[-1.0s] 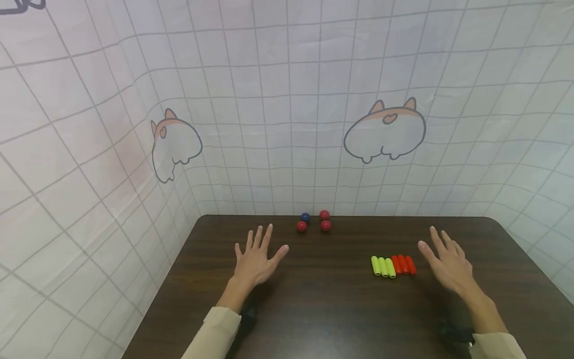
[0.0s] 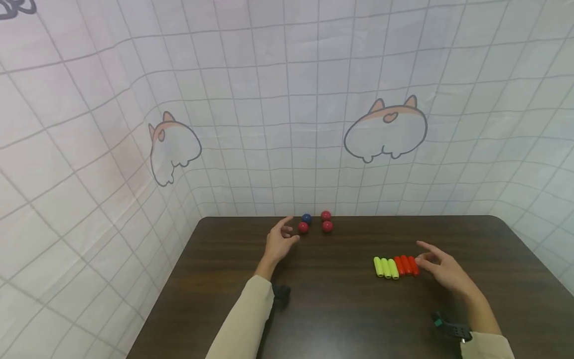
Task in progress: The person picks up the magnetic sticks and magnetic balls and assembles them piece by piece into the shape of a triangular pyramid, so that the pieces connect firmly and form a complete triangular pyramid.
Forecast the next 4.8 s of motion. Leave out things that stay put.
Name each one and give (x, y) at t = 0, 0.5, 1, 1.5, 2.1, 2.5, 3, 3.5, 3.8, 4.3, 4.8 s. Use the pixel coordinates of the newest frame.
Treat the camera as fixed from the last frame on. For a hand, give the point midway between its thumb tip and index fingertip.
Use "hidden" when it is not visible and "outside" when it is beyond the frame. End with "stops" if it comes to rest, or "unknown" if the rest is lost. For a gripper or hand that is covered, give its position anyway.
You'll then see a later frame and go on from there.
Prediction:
red magnetic ball: (303, 228) (303, 228) (303, 228) (303, 231) (305, 237) (303, 243) (307, 250) (310, 254) (312, 256) (311, 260) (312, 274)
red magnetic stick: (413, 265) (414, 263) (421, 264) (425, 264) (419, 255) (390, 250) (346, 253) (330, 257) (327, 257) (326, 259) (324, 268)
left hand: (295, 225) (302, 224) (305, 224) (304, 228) (307, 234) (304, 240) (308, 247) (312, 252) (315, 254) (314, 257) (315, 272)
right hand: (409, 248) (404, 260) (413, 261) (418, 261) (412, 252) (384, 248) (344, 250) (328, 254) (329, 253) (329, 255) (327, 259)

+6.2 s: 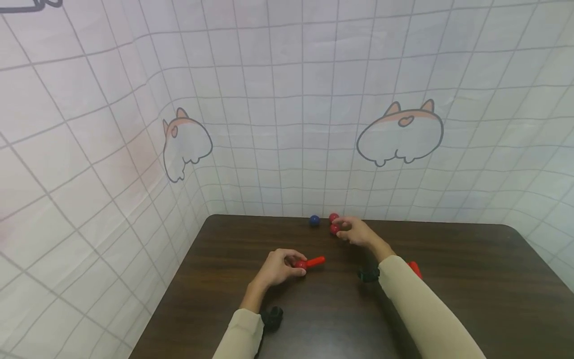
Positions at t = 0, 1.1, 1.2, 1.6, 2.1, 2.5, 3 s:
red magnetic ball: (335, 229) (342, 245) (341, 247) (337, 254) (333, 257) (331, 256) (329, 253)
right hand: (333, 227) (337, 244) (337, 246) (331, 252) (328, 254) (327, 253) (324, 250)

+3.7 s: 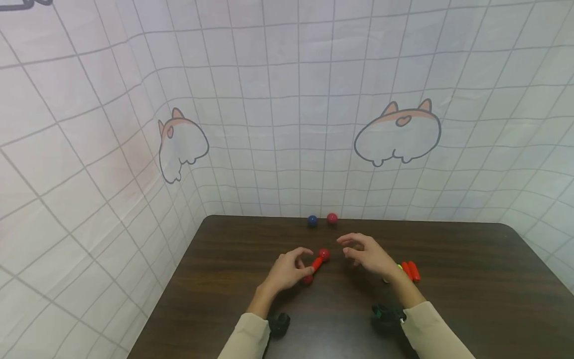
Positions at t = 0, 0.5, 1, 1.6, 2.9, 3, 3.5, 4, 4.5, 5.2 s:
red magnetic stick: (414, 271) (414, 271) (414, 271) (416, 271) (410, 260) (408, 259) (390, 262) (361, 265) (338, 266) (328, 268)
right hand: (338, 243) (390, 244) (411, 256) (409, 264) (403, 254) (401, 254) (384, 256) (357, 259) (335, 261) (327, 263)

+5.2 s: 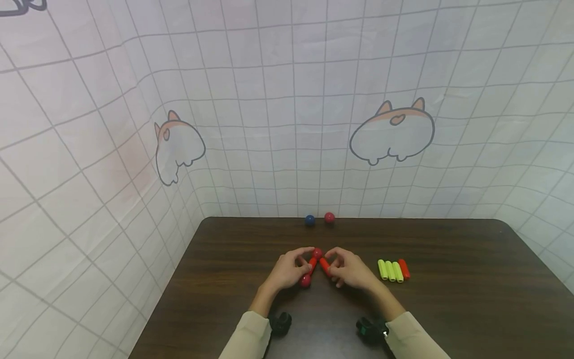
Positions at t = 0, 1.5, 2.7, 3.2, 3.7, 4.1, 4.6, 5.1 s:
red magnetic ball: (306, 281) (311, 282) (335, 286) (330, 284) (324, 284) stops
red magnetic ball: (317, 254) (314, 253) (310, 264) (306, 263) stops
red magnetic ball: (329, 217) (329, 217) (329, 217) (329, 217) (329, 217) (329, 217) (329, 218) (338, 230)
red magnetic stick: (312, 265) (313, 266) (321, 276) (317, 274) (313, 273) stops
right hand: (325, 262) (321, 260) (327, 256) (338, 243) (334, 223) (328, 217) (324, 220) (333, 230)

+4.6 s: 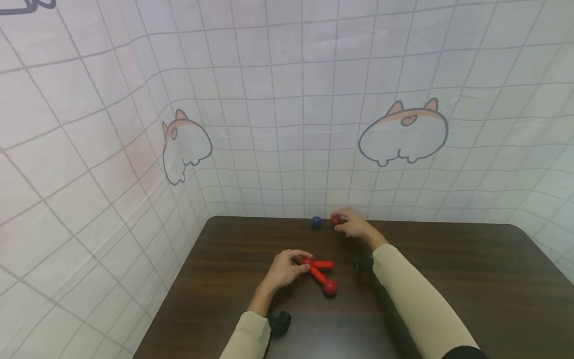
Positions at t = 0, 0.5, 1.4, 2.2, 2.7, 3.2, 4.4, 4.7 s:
red magnetic ball: (330, 288) (330, 288) (330, 288) (331, 287) (332, 288) (334, 287) (339, 281) (339, 281)
red magnetic ball: (336, 219) (345, 232) (349, 246) (343, 262) (340, 264) (341, 264) (338, 259) (338, 259)
right hand: (331, 221) (340, 232) (343, 244) (336, 260) (333, 262) (334, 261) (348, 247) (380, 242)

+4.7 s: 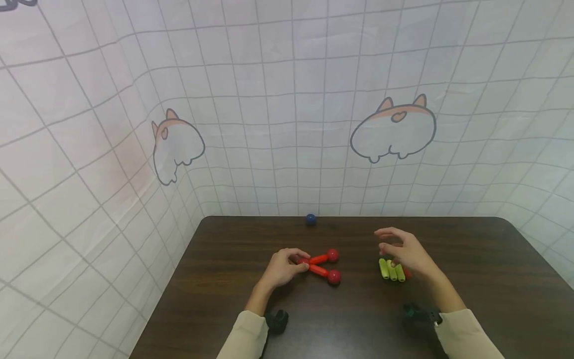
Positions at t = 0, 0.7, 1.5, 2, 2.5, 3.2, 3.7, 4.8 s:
red magnetic stick: (407, 272) (406, 268) (414, 264) (412, 261) (400, 257) (367, 261) (346, 258) (334, 262)
right hand: (373, 237) (398, 258) (403, 259) (403, 254) (392, 252) (360, 256) (341, 251) (329, 252)

